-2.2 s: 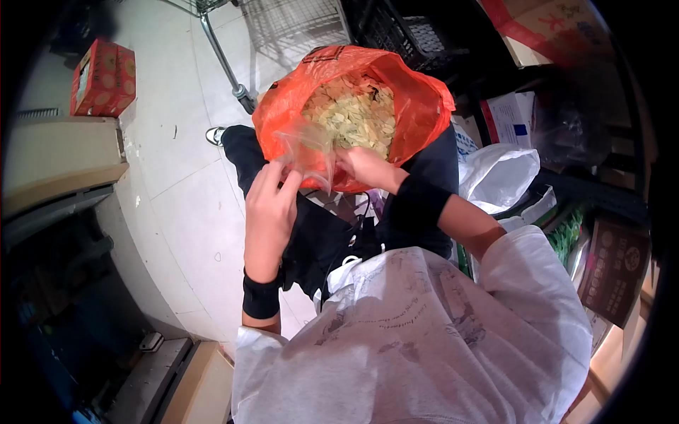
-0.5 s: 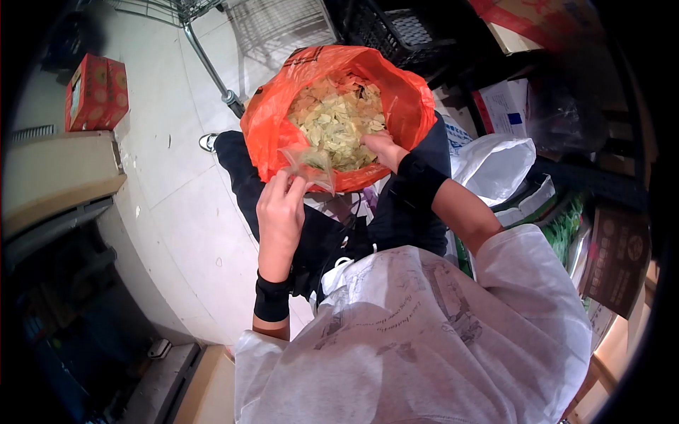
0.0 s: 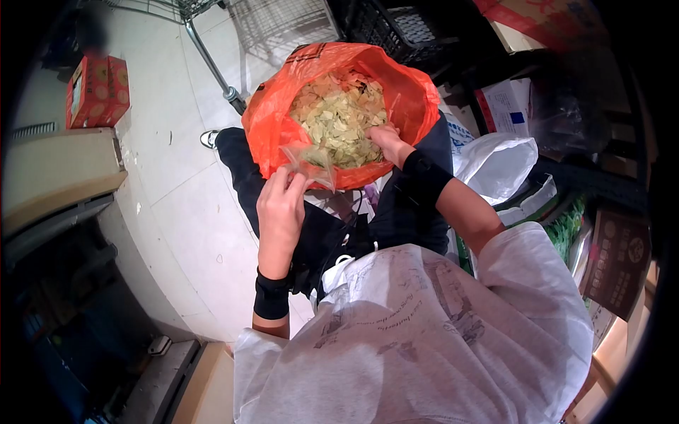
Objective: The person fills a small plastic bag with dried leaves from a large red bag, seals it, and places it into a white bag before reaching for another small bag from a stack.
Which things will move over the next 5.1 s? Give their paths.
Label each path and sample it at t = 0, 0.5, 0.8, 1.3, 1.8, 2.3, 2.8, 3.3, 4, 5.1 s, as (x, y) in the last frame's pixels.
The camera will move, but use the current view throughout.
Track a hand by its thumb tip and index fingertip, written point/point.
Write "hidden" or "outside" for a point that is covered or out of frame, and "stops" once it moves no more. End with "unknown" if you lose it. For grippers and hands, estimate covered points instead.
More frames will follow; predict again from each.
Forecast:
right hand: (362, 131)/(369, 128) (357, 130)/(376, 131) (358, 138)/(368, 133) (348, 133)/(358, 127) (330, 145)/(332, 130) (334, 145)/(334, 121) (348, 114)/(359, 87) (345, 117)/(353, 85) (328, 108)/(341, 96) (343, 128)/(343, 108)

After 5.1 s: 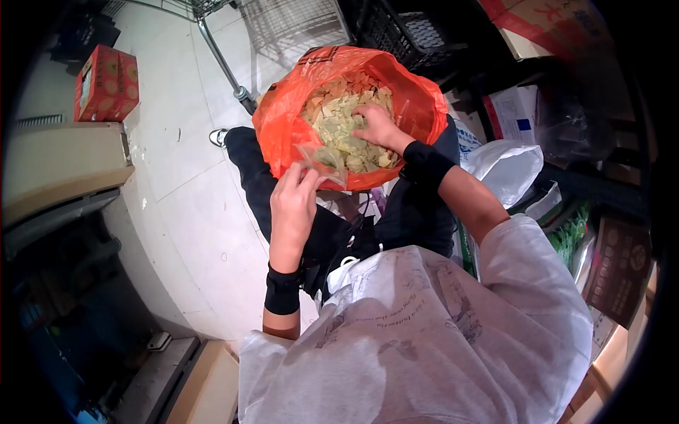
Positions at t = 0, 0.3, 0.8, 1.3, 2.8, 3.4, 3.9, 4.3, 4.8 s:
small clear plastic bag: (324, 163) (324, 164) (321, 156) (341, 135) (339, 134) (336, 132) (335, 132) (335, 135) (342, 139)
handful of dried leaves: hidden (346, 138) (369, 116) (380, 94) (348, 127) (343, 126) (340, 128) (337, 130) hidden
left hand: (320, 178)/(314, 175) (320, 178)/(314, 175) (319, 174)/(312, 169) (336, 147)/(331, 143) (339, 144)/(340, 135) (339, 144)/(338, 137) (340, 145)/(338, 137) (341, 148)/(337, 141) (326, 161)/(322, 153)
right hand: (353, 130)/(353, 111) (351, 142)/(349, 128) (360, 121)/(367, 111) (373, 104)/(384, 94) (349, 131)/(357, 121) (353, 134)/(358, 119) (357, 134)/(350, 122) (371, 135)/(354, 122) (379, 135)/(368, 127)

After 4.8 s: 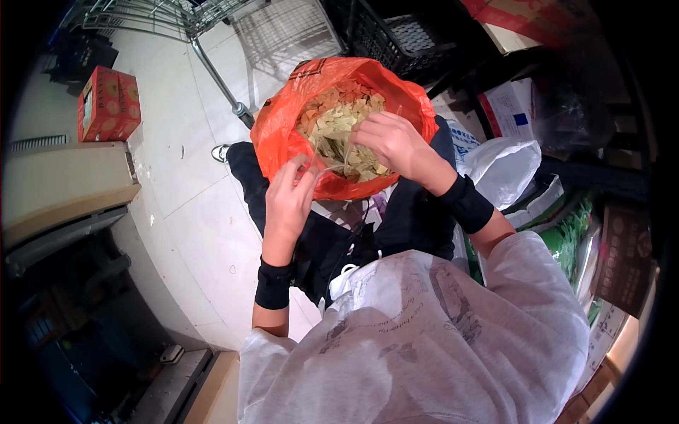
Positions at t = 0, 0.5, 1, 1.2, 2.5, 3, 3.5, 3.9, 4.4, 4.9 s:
small clear plastic bag: (331, 152) (326, 158) (324, 164) (323, 168) (321, 175) (325, 174) (331, 167) (335, 160) (334, 155) (341, 152)
handful of dried leaves: hidden hidden hidden hidden (347, 126) (354, 117) (368, 110) (339, 129) (339, 136) (335, 134)
left hand: (318, 173)/(313, 166) (314, 177)/(310, 172) (313, 187)/(310, 183) (311, 188)/(308, 183) (314, 198)/(320, 183) (321, 192)/(324, 181) (327, 183)/(328, 175) (334, 175)/(333, 168) (332, 174)/(335, 164) (337, 163)/(340, 155)
right hand: (367, 145)/(355, 138) (358, 157)/(345, 147) (353, 150)/(339, 146) (344, 163)/(342, 152) (340, 135)/(349, 123) (347, 122)/(355, 113) (362, 110)/(374, 103) (342, 136)/(354, 122) (353, 138)/(363, 127) (345, 141)/(349, 129)

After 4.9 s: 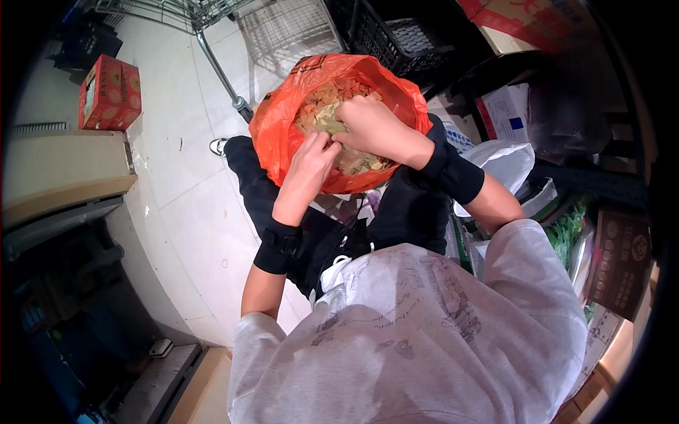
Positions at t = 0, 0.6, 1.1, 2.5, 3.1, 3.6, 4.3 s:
small clear plastic bag: (337, 143) (336, 144) (330, 149) (318, 149) (324, 154) (317, 151) (323, 154)
left hand: (333, 154)/(336, 146) (331, 155)/(331, 148) (320, 170)/(314, 164) (299, 163)/(300, 148) (317, 178)/(323, 165) (309, 172)/(310, 161) (313, 171)/(315, 162)
right hand: (342, 132)/(346, 122) (348, 120)/(333, 113) (351, 150)/(349, 136) (329, 138)/(329, 134) (328, 144)/(335, 137) (331, 137)/(329, 132) (354, 105)/(357, 105)

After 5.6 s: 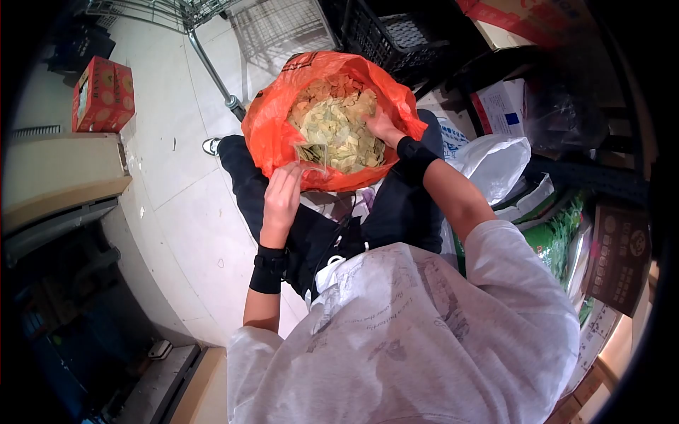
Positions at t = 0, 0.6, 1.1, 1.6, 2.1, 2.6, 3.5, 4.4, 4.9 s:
handful of dried leaves: hidden hidden (356, 103) (342, 109) (352, 124) (344, 127) (341, 123) (309, 147) hidden
right hand: (360, 112)/(373, 101) (353, 109)/(367, 105) (351, 109)/(358, 99) (344, 116)/(349, 107) (354, 124)/(362, 88) (348, 134)/(349, 117) (344, 127)/(355, 125) (314, 153)/(323, 142) (351, 103)/(354, 95)

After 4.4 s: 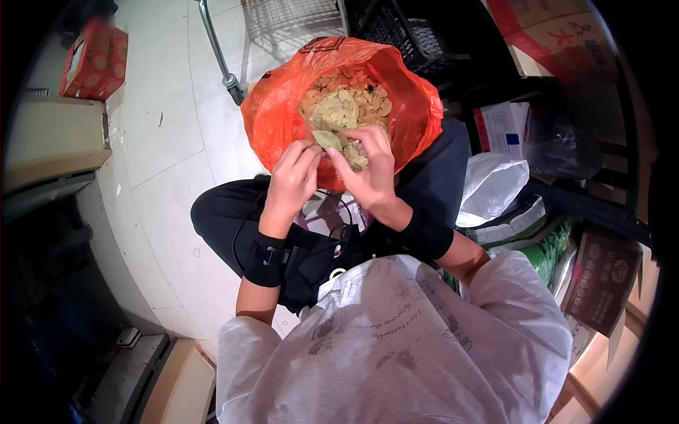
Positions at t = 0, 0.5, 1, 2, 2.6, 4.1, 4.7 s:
small clear plastic bag: (328, 155) (329, 144) (327, 144) (331, 146) hidden (354, 125) (332, 126)
handful of dried leaves: hidden hidden (344, 105) (376, 93) (338, 142) hidden hidden
right hand: (334, 148)/(347, 137) (370, 100)/(374, 92) (333, 112)/(347, 104) (373, 100)/(379, 101) (329, 148)/(337, 137) (334, 94)/(345, 101) (378, 188)/(383, 194)

